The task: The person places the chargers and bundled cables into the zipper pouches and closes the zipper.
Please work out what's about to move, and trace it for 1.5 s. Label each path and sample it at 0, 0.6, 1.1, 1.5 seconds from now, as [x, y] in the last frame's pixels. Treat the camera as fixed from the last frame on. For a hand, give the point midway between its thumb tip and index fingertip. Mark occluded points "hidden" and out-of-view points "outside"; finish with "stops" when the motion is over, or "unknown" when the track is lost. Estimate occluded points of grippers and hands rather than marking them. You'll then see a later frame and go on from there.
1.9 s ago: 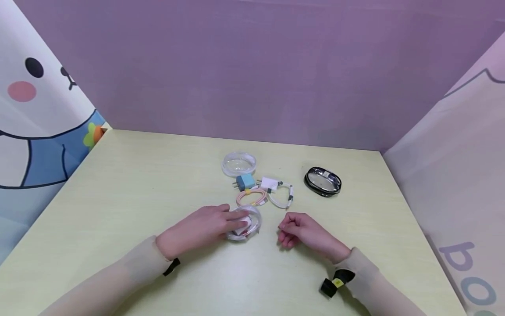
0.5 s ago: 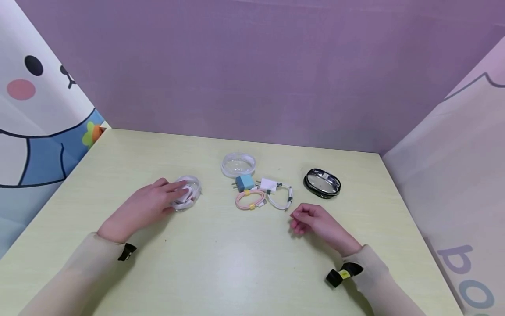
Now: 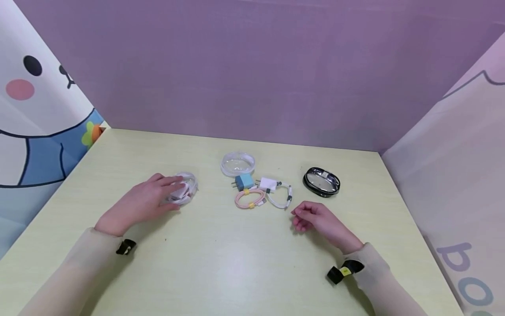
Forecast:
left hand: [180, 197] [198, 184] [215, 172] [222, 163]
right hand: [293, 215] [287, 210] [277, 202] [264, 189]

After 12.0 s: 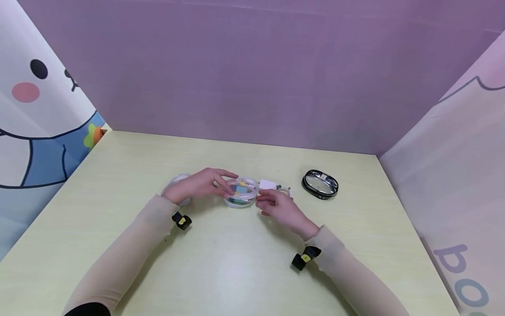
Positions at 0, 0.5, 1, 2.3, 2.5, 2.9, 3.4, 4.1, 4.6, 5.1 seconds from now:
clear zipper pouch with white trim: [241, 192] [241, 193] [242, 196] [243, 214] [243, 214] [243, 214] [244, 215] stops
blue charger: [238, 194] [238, 194] [240, 198] [243, 214] [243, 214] [242, 214] hidden hidden hidden hidden
coiled pink cable with yellow ties: [242, 190] [242, 190] [243, 193] [246, 211] [246, 211] [245, 211] [245, 212] hidden hidden hidden
left hand: [230, 197] [232, 194] [236, 198] [236, 218] [235, 218] [236, 217] [236, 223] [241, 221] stops
right hand: [256, 200] [256, 198] [258, 200] [257, 208] [258, 211] [260, 213] [259, 210] [263, 207] [266, 212] [267, 217]

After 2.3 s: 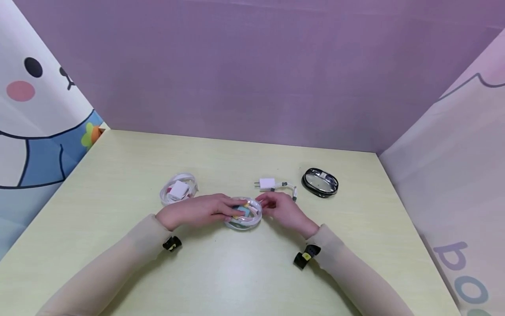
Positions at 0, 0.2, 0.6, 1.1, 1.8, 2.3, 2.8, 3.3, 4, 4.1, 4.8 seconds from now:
left hand: [235, 218] [235, 218] [235, 217] [235, 222] [240, 220] [240, 220] [240, 220] [245, 222] stops
right hand: [257, 207] [258, 210] [260, 212] [259, 209] [263, 206] [266, 211] [267, 216] [265, 208] [267, 215] [267, 216] [261, 225]

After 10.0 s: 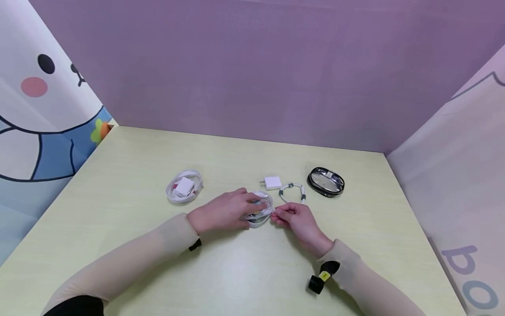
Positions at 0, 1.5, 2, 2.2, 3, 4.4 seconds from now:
right hand: [274, 212] [273, 212] [273, 216] [271, 214] [271, 223] [269, 221]

